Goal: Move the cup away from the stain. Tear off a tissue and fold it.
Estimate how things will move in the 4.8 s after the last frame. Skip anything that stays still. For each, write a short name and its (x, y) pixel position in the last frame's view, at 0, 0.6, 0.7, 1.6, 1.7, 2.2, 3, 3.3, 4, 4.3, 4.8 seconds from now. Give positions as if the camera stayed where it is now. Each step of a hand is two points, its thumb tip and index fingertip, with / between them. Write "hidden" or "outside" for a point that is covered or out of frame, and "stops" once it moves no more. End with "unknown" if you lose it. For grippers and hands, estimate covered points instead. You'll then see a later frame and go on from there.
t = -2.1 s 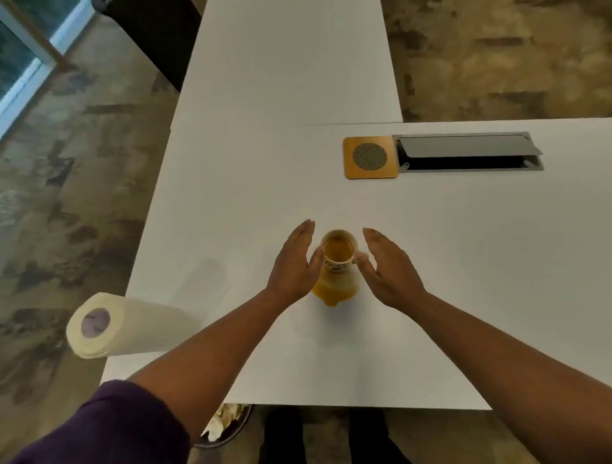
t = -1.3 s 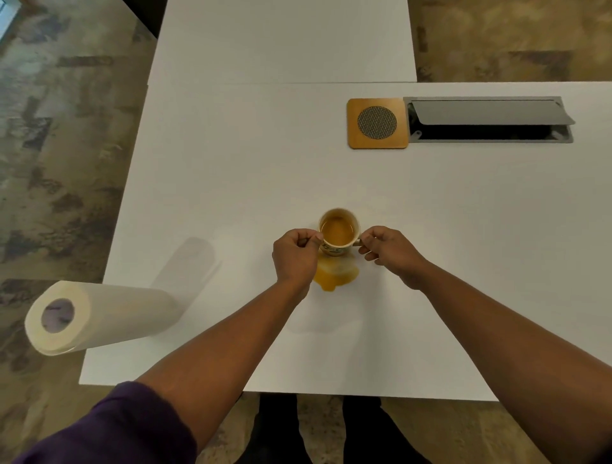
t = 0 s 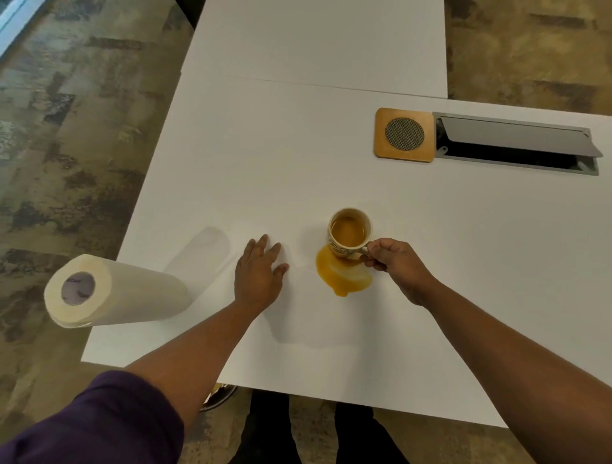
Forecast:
printed ceramic mug: (349, 234) (314, 215) (300, 206) (224, 169) (221, 170) (218, 170) (218, 175) stops
paper towel roll: (117, 292) (117, 292) (117, 292) (117, 292) (117, 292) (117, 292) (117, 292) (117, 292) (129, 291) (129, 286) (136, 282)
white paper towel sheet: hidden hidden hidden hidden hidden hidden hidden hidden hidden (126, 309) (145, 306)
left hand: (283, 265)/(276, 245) (276, 259)/(265, 237) (272, 257)/(259, 235) (247, 239)/(230, 223) (247, 239)/(229, 223) (247, 239)/(228, 223) (240, 272)/(238, 249) (218, 298)/(225, 269) (85, 284)/(68, 249) (74, 293)/(78, 252) (85, 277)/(77, 257)
right hand: (369, 245)/(360, 253) (332, 227)/(325, 235) (320, 219)/(313, 227) (245, 182)/(237, 190) (242, 183)/(235, 190) (237, 185)/(230, 190) (259, 241)/(256, 231) (251, 265)/(239, 255) (116, 325)/(121, 282) (127, 308)/(122, 299) (172, 282)/(157, 290)

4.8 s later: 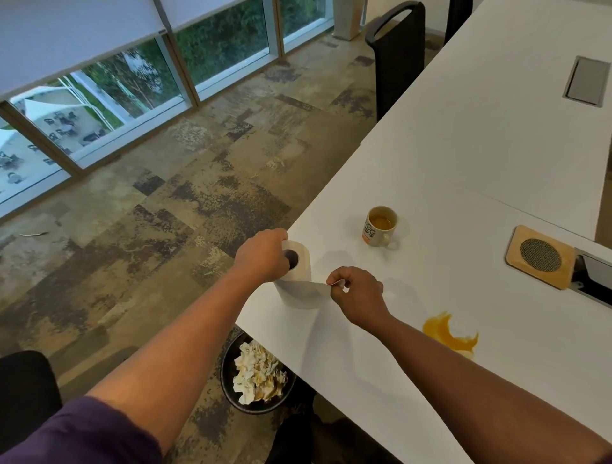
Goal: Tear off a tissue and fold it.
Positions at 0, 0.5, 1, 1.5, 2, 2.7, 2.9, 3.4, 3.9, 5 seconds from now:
paper towel roll: (295, 273) (300, 267) (296, 265) (298, 274) (298, 270) (299, 295) (305, 303) (312, 299) (319, 299) (313, 273)
white paper towel sheet: (314, 292) (331, 287) (343, 282) (352, 284) (354, 293) (368, 291) (371, 296) (370, 300) (375, 297) (374, 264)
left hand: (287, 254)/(285, 240) (291, 249)/(289, 235) (286, 247)/(291, 230) (314, 273)/(318, 235) (308, 279)/(300, 230) (311, 262)/(314, 237) (315, 247)/(321, 236) (316, 235)/(326, 231) (319, 237)/(328, 232) (296, 217)/(305, 212)
right hand: (336, 285)/(329, 285) (368, 276)/(359, 271) (392, 267)/(387, 261) (405, 267)/(399, 261) (391, 279)/(394, 275) (410, 246)/(401, 250) (411, 242)/(401, 247) (408, 249)/(401, 252) (409, 243)/(399, 249) (406, 272)/(403, 272)

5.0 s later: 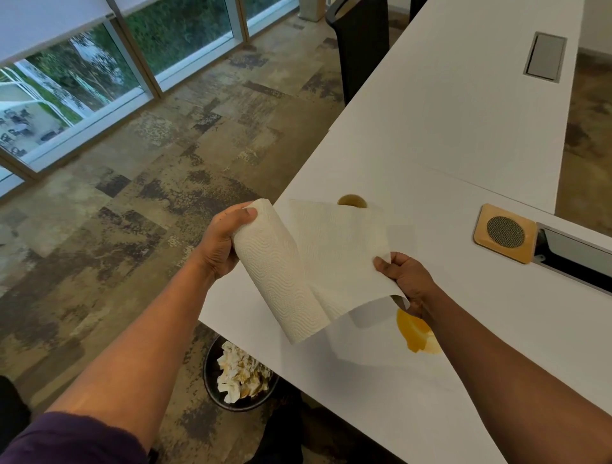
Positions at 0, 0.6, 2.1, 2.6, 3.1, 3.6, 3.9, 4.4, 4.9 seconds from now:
paper towel roll: (280, 271) (269, 263) stops
white paper towel sheet: (342, 255) (342, 258) (354, 261) (361, 265) (416, 283) (425, 294) (428, 299) stops
left hand: (254, 214)/(266, 208) (241, 209)/(252, 205) (282, 258)/(259, 229) (285, 239)/(261, 220) (406, 259)/(366, 249) (428, 266)/(427, 262) (436, 275)/(429, 263) stops
right hand: (374, 261)/(372, 261) (373, 275)/(370, 270) (386, 270)/(387, 267) (397, 273)/(395, 270) (423, 276)/(417, 269) (446, 290)/(431, 299) (451, 295)/(441, 312) (452, 295)/(440, 308) (454, 298)/(455, 306)

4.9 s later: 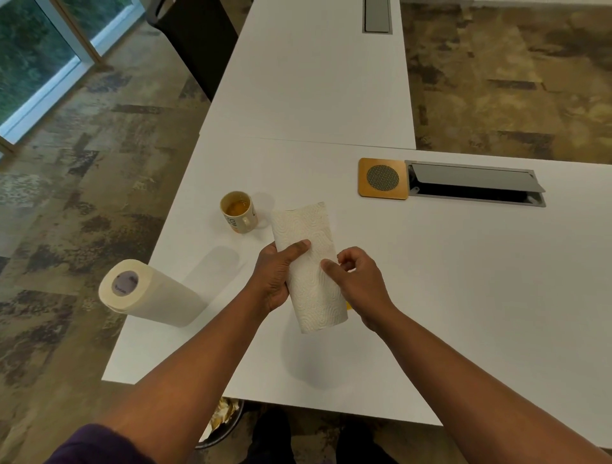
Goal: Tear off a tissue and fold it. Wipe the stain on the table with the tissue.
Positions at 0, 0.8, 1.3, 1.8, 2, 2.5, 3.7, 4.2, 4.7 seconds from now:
white paper towel sheet: (310, 267) (336, 277) (342, 279) (342, 273) (345, 272) (354, 261) (376, 290) (372, 307) (381, 295)
left hand: (309, 245)/(306, 237) (316, 244)/(318, 234) (317, 246)/(311, 235) (321, 262)/(321, 233) (321, 266)/(327, 253) (326, 285)/(333, 261) (353, 308)/(341, 300) (347, 317)/(347, 313) (347, 318)/(352, 316)
right hand: (324, 258)/(332, 264) (348, 258)/(351, 274) (355, 255)/(357, 270) (356, 254)/(358, 266) (359, 254)/(358, 264) (369, 249)/(367, 260) (388, 290)/(385, 288) (384, 312)/(415, 309) (357, 295)/(375, 288)

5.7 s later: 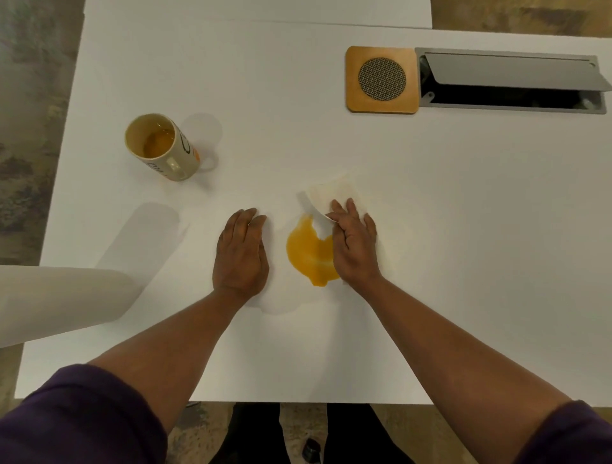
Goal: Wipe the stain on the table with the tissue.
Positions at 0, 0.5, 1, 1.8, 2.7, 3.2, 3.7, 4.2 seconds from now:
white paper towel sheet: (346, 215) (318, 230) (320, 247) (315, 253) (300, 264) (300, 265) (299, 266) (300, 260)
right hand: (337, 228)/(323, 218) (318, 239)/(300, 238) (319, 257)/(303, 259) (304, 259)/(291, 244) (291, 270)/(294, 236) (282, 269)/(293, 231) (273, 255)/(278, 219) (274, 278)/(288, 242)

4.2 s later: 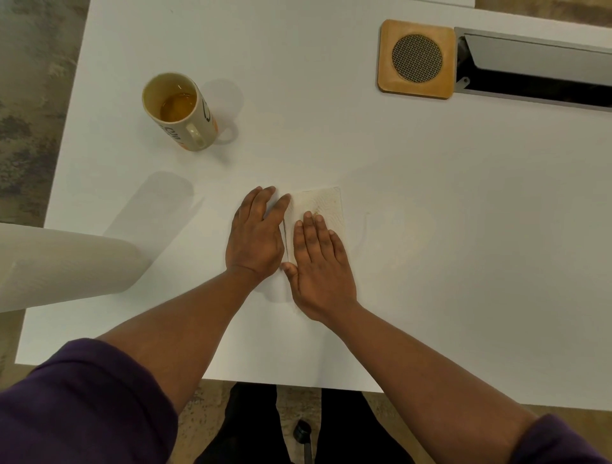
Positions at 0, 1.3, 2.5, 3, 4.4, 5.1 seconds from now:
white paper towel sheet: (318, 244) (319, 262) (317, 283) (351, 245) (302, 228) (380, 263)
left hand: (271, 224)/(280, 197) (277, 218)/(276, 196) (268, 220)/(275, 197) (268, 219)/(275, 197) (265, 219)/(267, 186) (266, 219)/(268, 189)
right hand: (289, 261)/(306, 224) (296, 242)/(293, 211) (338, 296)/(324, 283) (360, 251)/(347, 232) (308, 232)/(299, 234) (387, 261)/(367, 253)

